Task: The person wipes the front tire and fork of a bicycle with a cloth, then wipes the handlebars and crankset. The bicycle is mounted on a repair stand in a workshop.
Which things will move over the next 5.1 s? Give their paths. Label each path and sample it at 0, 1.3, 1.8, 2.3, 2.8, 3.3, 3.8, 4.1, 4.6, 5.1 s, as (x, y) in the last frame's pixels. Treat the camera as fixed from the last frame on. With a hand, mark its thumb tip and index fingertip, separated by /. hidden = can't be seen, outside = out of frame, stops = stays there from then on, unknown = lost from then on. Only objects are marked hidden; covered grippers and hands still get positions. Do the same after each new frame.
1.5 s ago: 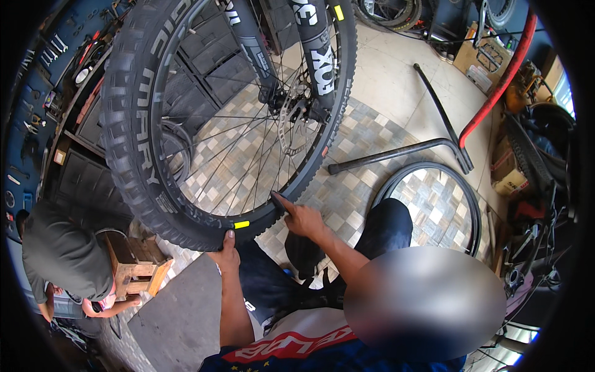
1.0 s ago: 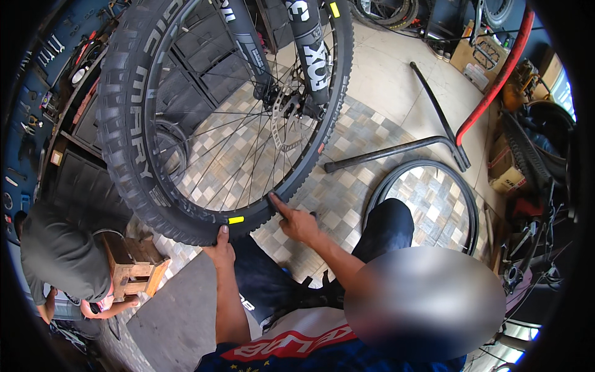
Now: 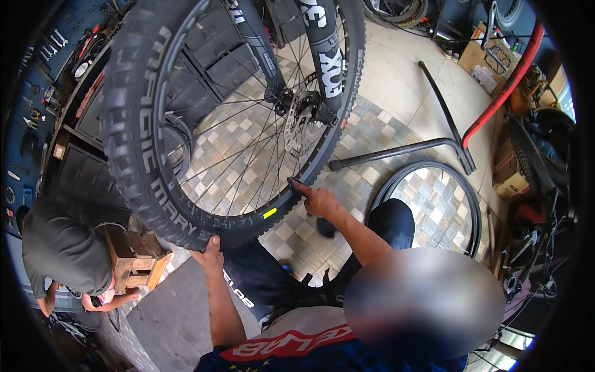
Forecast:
bicycle front wheel with black knobby tire: (237, 121) (229, 118) (228, 114) (222, 121) (227, 116) (229, 112) (226, 112) (226, 115) (222, 114) (227, 113)
dark gray cloth: (323, 221) (320, 209) (302, 226) (327, 195) (319, 201) (300, 211) (326, 178) (308, 229) (304, 196) (308, 200)
left hand: (214, 237)/(190, 222) (234, 242)/(217, 225) (235, 241)/(218, 223) (218, 243)/(196, 230) (221, 242)/(199, 230) (224, 237)/(206, 226) (227, 246)/(207, 234) (214, 240)/(193, 228) (211, 244)/(193, 234) (202, 236)/(183, 225)
right hand: (310, 201)/(293, 178) (305, 204)/(294, 177) (294, 205)/(283, 182) (301, 204)/(301, 172) (303, 207)/(295, 180) (291, 218)/(287, 188) (307, 188)/(301, 161) (302, 202)/(297, 176) (299, 209)/(298, 181) (313, 177)/(308, 172)

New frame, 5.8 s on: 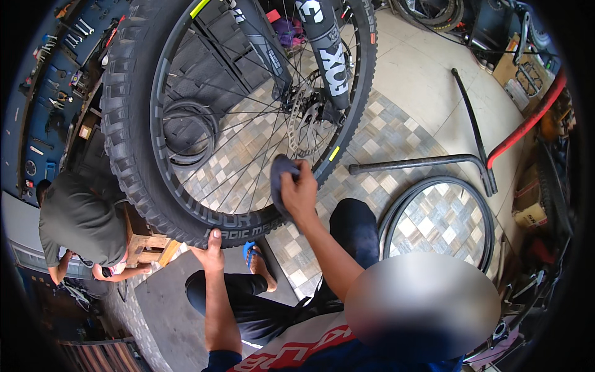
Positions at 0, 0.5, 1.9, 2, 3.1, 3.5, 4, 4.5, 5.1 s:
dark gray cloth: (282, 181) (294, 160) (314, 166) (315, 168) (320, 180) (321, 189) (324, 172) (321, 173) (328, 191)
left hand: (214, 232)/(195, 216) (215, 231)/(198, 216) (204, 234)/(184, 216) (203, 233)/(183, 215) (197, 231)/(182, 212) (200, 227)/(187, 211) (198, 223)/(181, 203) (198, 223)/(181, 205) (217, 230)/(202, 214)
right hand: (286, 180)/(290, 171) (303, 146)/(298, 145) (314, 149)/(311, 141) (317, 149)/(315, 142) (318, 153)/(321, 153) (319, 169)/(322, 167) (318, 159)/(322, 156) (317, 175)/(322, 161) (303, 196)/(301, 178)

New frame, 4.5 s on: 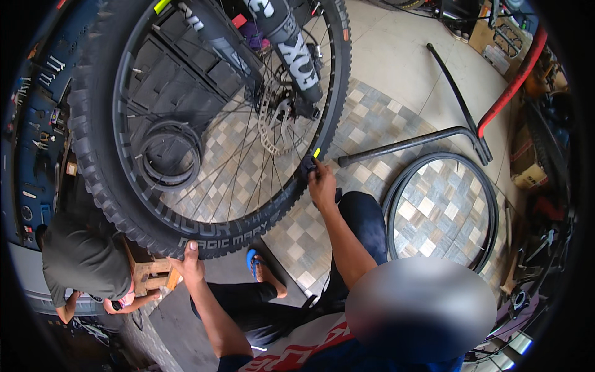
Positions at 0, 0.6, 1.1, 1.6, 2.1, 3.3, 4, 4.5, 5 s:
dark gray cloth: (310, 171) (319, 189) (311, 195) (310, 185) (320, 197) (276, 170) (285, 187) (279, 199) (255, 183)
left hand: (192, 243)/(173, 227) (213, 247)/(196, 233) (228, 257)/(210, 241) (211, 242)/(194, 230) (217, 239)/(201, 227) (226, 243)/(212, 233) (221, 241)/(205, 229) stops
right hand: (306, 174)/(308, 159) (295, 198)/(290, 180) (304, 188)/(297, 171) (299, 186)/(293, 168) (294, 199)/(287, 179) (280, 154)/(278, 145) (283, 180)/(283, 168) (274, 193)/(266, 193) (256, 186)/(259, 181)

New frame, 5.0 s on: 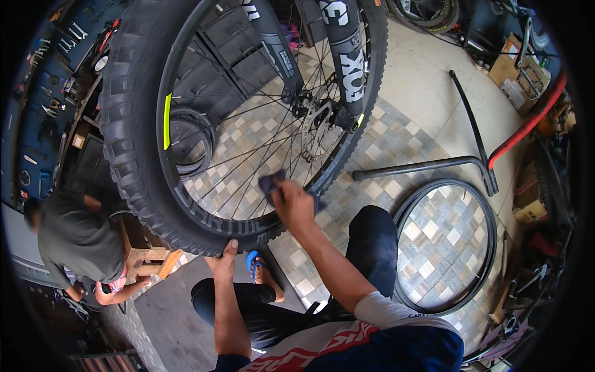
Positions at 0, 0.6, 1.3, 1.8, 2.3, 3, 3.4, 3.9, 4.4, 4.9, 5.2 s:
dark gray cloth: (277, 187) (300, 208) (293, 201) (291, 183) (288, 182) (292, 173) (309, 215) (301, 211) (289, 212) (293, 198) (298, 165)
left hand: (233, 241)/(218, 227) (237, 240)/(222, 228) (235, 240)/(220, 225) (235, 238)/(219, 224) (242, 239)/(226, 225) (213, 252)/(192, 234) (211, 247)/(192, 229) (220, 249)/(205, 232) (230, 250)/(216, 234) (234, 249)/(221, 235) (239, 253)/(227, 239)
right hand: (277, 189)/(281, 185) (308, 173)/(303, 177) (298, 166)/(291, 167) (293, 192)/(291, 176) (290, 187)/(285, 172) (294, 165)/(290, 169) (293, 198)/(297, 201) (287, 199)/(294, 200) (269, 217)/(265, 204) (284, 222)/(281, 193) (289, 196)/(289, 163)

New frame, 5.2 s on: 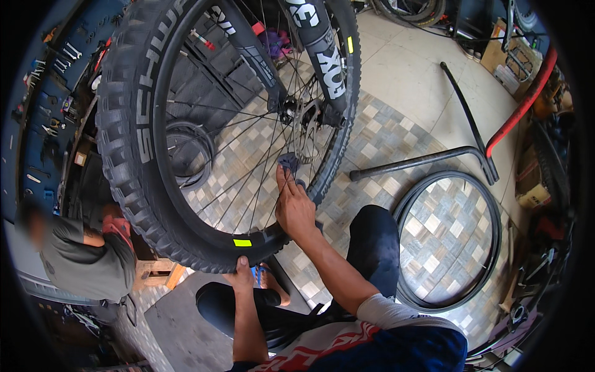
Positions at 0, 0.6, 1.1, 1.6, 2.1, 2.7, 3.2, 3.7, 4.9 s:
bicycle front wheel with black knobby tire: (230, 130) (232, 127) (233, 127) (230, 128) (230, 125) (230, 128) (234, 134) (232, 135) (241, 141)
dark gray cloth: (291, 169) (311, 205) (317, 232) (274, 184) (284, 200) (287, 223) (319, 194) (339, 212) (316, 217)
left hand: (240, 258)/(227, 246) (241, 256)/(228, 242) (227, 270)/(199, 246) (220, 253)/(194, 237) (229, 252)/(210, 239) (234, 252)/(217, 240) (232, 250)/(211, 236) (232, 268)/(213, 245) (239, 248)/(226, 239)
right hand: (285, 200)/(282, 167) (317, 184)/(313, 173) (316, 208)/(312, 212) (276, 165)/(275, 171) (292, 180)/(284, 187) (258, 230)/(254, 218) (310, 218)/(310, 198) (346, 189)/(344, 192) (315, 217)/(306, 186)

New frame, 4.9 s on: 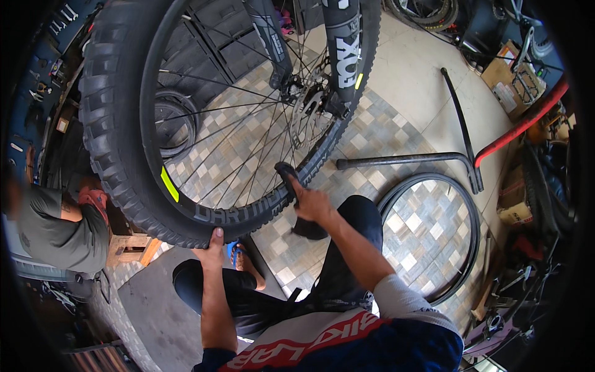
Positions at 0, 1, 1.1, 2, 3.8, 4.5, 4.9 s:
bicycle front wheel with black knobby tire: (231, 115) (227, 115) (227, 119) (225, 122) (234, 113) (234, 102) (234, 101)
dark gray cloth: (299, 203) (284, 187) (287, 192) (302, 216) (294, 194) (289, 191) (288, 175)
left hand: (218, 229)/(205, 218) (227, 228)/(213, 218) (227, 231)/(213, 220) (217, 230)/(205, 220) (215, 221)/(200, 210) (176, 212)/(157, 197) (197, 210)/(183, 199)
right hand: (298, 203)/(293, 169) (288, 210)/(282, 178) (286, 221)/(284, 186) (295, 203)/(292, 172) (289, 213)/(288, 180) (281, 207)/(286, 174) (293, 188)/(285, 164)

